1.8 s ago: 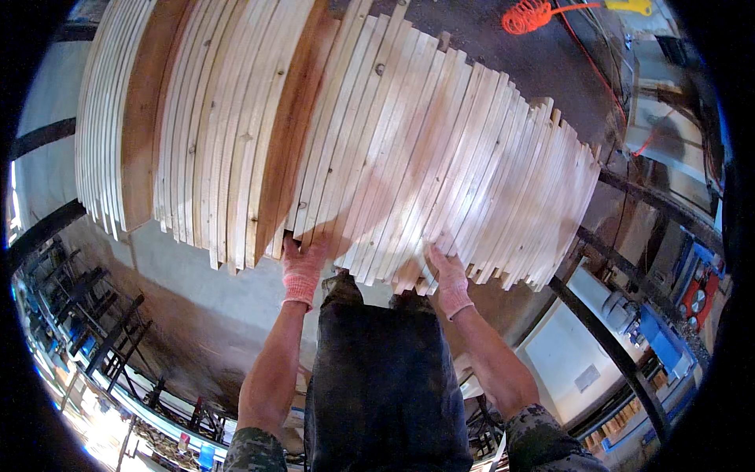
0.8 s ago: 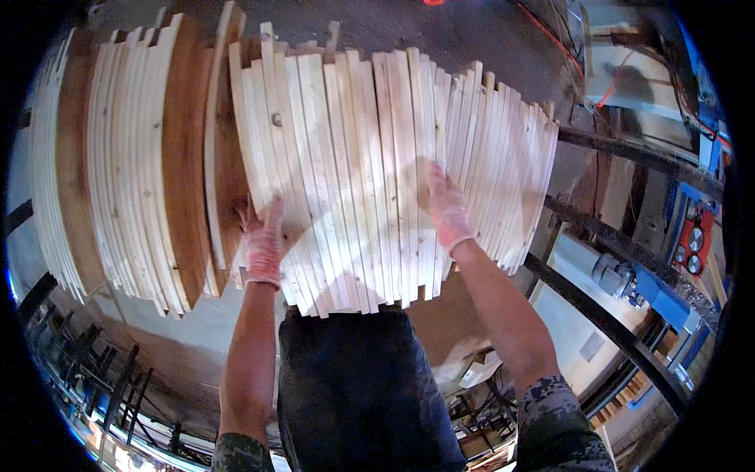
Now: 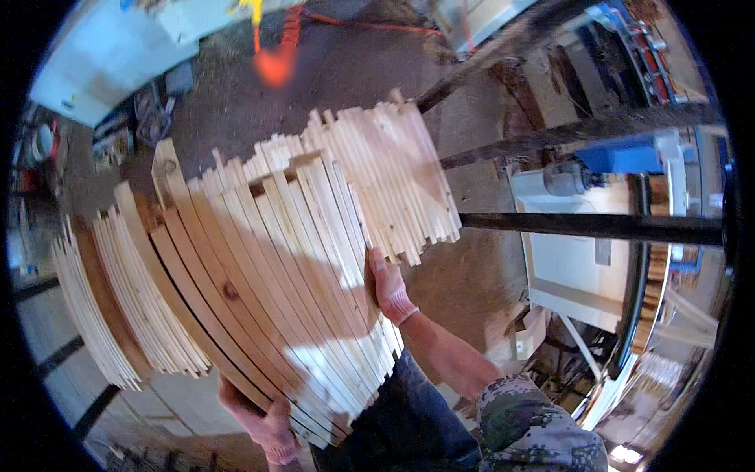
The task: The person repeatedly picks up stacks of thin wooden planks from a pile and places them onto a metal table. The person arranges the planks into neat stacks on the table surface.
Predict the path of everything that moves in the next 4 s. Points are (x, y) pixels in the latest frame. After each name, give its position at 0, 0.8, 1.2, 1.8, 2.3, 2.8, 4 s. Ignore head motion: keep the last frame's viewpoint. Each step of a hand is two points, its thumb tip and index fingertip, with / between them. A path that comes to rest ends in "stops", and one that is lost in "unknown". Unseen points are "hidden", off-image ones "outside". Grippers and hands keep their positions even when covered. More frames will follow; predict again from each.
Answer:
large bundle of pale wooden planks: (289, 289) (532, 332) (564, 376) (587, 364) (588, 332) (604, 327) (643, 342)
left hand: (277, 394)/(225, 368) (319, 351)/(294, 248) (495, 372)/(528, 324) (566, 340)/(572, 313) (567, 298)/(556, 277) (581, 282)/(571, 262) (583, 231)/(597, 192)
right hand: (375, 250)/(369, 278) (476, 273)/(442, 264) (504, 373)/(496, 357) (559, 388)/(549, 386) (564, 340)/(558, 346) (581, 327)/(575, 334) (604, 331)/(608, 326)

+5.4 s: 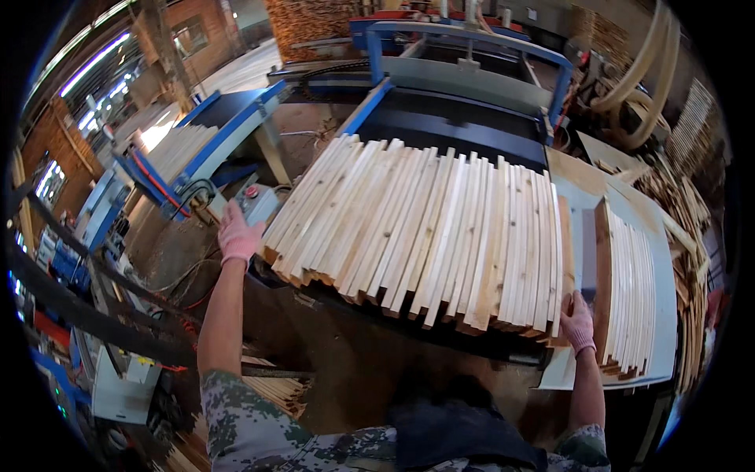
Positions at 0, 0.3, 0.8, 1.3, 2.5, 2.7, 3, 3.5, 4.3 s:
large bundle of pale wooden planks: (628, 289) (628, 289) (628, 289) (628, 289) (601, 292) (605, 300) (595, 306) (475, 264) (363, 139)
single tan wooden plank: (565, 265) (556, 264) (523, 240) (545, 246) hidden hidden hidden hidden hidden
left hand: (259, 224)/(230, 202) (248, 211)/(234, 188) (367, 268)/(377, 253) (520, 277)/(515, 267) (563, 291)/(542, 272) (595, 300)/(568, 279) (579, 305)/(552, 276) (439, 269)/(416, 232) unknown
right hand: (560, 312)/(578, 292) (540, 321)/(554, 308) (491, 303)/(522, 282) (514, 298)/(541, 290) (631, 284)/(618, 293) (637, 295)/(627, 308) (624, 300)/(618, 311) (519, 276)/(520, 275) (360, 319)/(362, 319)

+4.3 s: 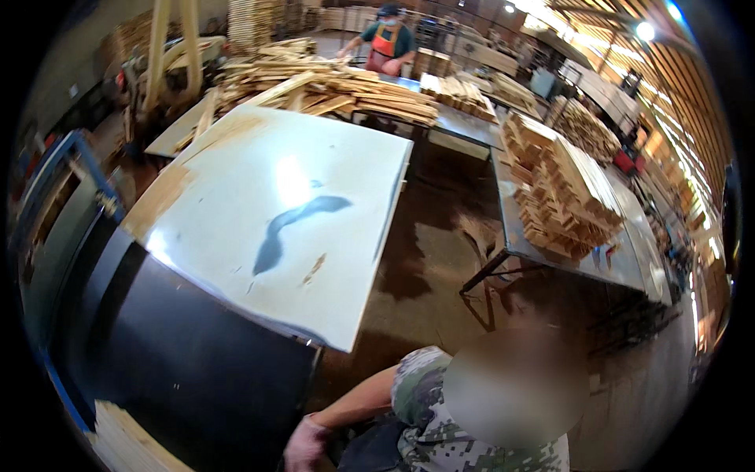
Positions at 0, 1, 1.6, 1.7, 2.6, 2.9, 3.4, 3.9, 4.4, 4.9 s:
right hand: outside/(314, 471) (411, 323)/(411, 334) (436, 270)/(434, 277) (436, 259)/(433, 265) (428, 179)/(426, 187) (448, 142)/(457, 145) (445, 131)/(458, 127) (452, 130)/(461, 129) (451, 123)/(460, 125) (453, 122)/(457, 129)

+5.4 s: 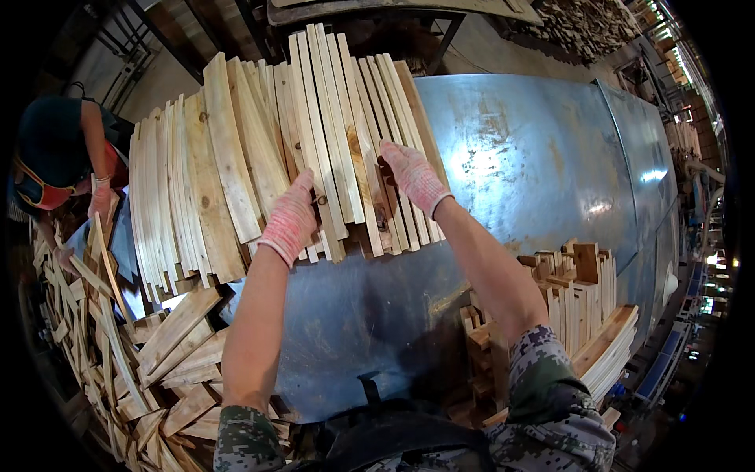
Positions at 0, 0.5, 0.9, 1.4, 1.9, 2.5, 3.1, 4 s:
small bundle of pale planks: (323, 130) (319, 130) (316, 135) (261, 219) (290, 260) (245, 233) (284, 325) (283, 444)
small bundle of brownish planks: (359, 147) (357, 143) (362, 147) (371, 194) (376, 267) (542, 252) hidden hidden
left hand: (322, 179)/(319, 184) (358, 164)/(300, 133) (343, 159)/(290, 124) (226, 245)/(265, 205) (245, 268)/(286, 242) (216, 245)/(241, 226) (305, 338)/(274, 289) (307, 430)/(298, 400)
right hand: (383, 145)/(378, 149) (346, 145)/(372, 138) (360, 159)/(380, 141) (363, 200)/(373, 181) (359, 264)/(361, 235) (537, 236)/(561, 236) (567, 251)/(590, 224) (301, 433)/(275, 401)

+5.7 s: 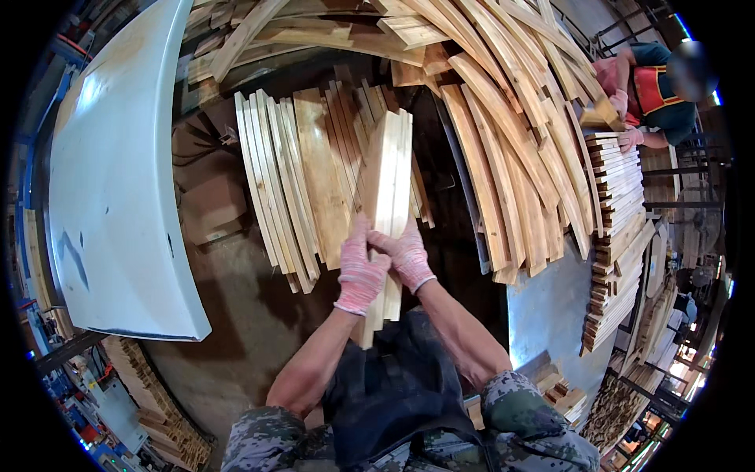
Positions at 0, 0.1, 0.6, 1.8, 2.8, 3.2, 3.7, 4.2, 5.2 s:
small bundle of pale planks: (383, 218) (395, 219) (397, 182) (352, 124) hidden hidden hidden hidden hidden
bundle of a few light planks: hidden hidden hidden (609, 230) (606, 208) (611, 205) (620, 225) (596, 224) (582, 228)
left hand: (383, 254)/(361, 216) (396, 253)/(383, 215) (369, 206)/(362, 188) (243, 180)/(238, 158) (520, 180)/(541, 152) (535, 185)/(542, 157) (522, 236)/(522, 200) (528, 248)/(525, 207) (521, 236)/(518, 228)
right hand: (369, 235)/(389, 207) (387, 230)/(397, 206) (392, 205)/(414, 175) (361, 265)/(377, 243) (541, 215)/(556, 230) (549, 203)/(556, 211) (540, 233)/(544, 239) (541, 226)/(550, 235) (554, 214)/(569, 227)

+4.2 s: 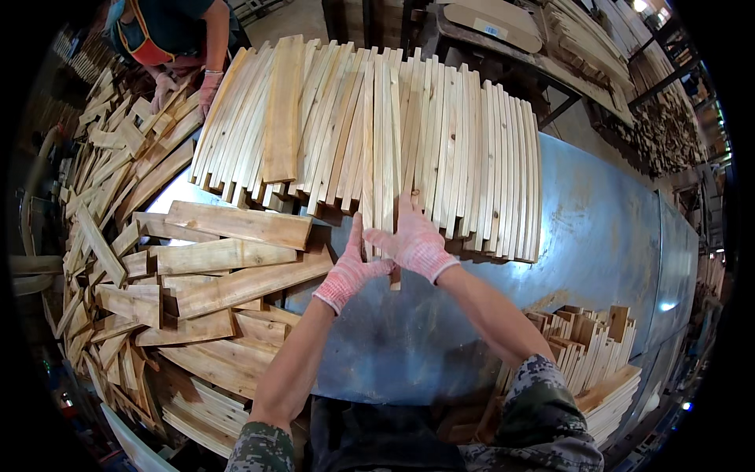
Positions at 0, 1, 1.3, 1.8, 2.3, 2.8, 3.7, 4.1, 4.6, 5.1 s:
bundle of a few light planks: (382, 171) (393, 179) (391, 180) (411, 205) (309, 306) (294, 401) (247, 391) hidden hidden hidden
thin knotty wooden plank: hidden (375, 179) (370, 185) (391, 201) (317, 283) (321, 384) (292, 420) (206, 324) (543, 376) hidden
left hand: (389, 260)/(357, 216) (377, 253)/(378, 235) (369, 256)/(376, 239) (382, 254)/(386, 248) (348, 338)/(335, 295) (332, 389)/(327, 377) (308, 426)/(297, 416) (244, 361)/(232, 329) (363, 323)/(371, 296) (386, 340)/(390, 319)
right hand: (372, 228)/(408, 195) (382, 179)/(422, 147) (372, 179)/(416, 144) (396, 200)/(429, 162) (347, 316)/(360, 232) (334, 395)/(325, 358) (297, 388)/(294, 369) (261, 379)/(252, 345) (517, 391)/(529, 374) (544, 385)/(537, 379)

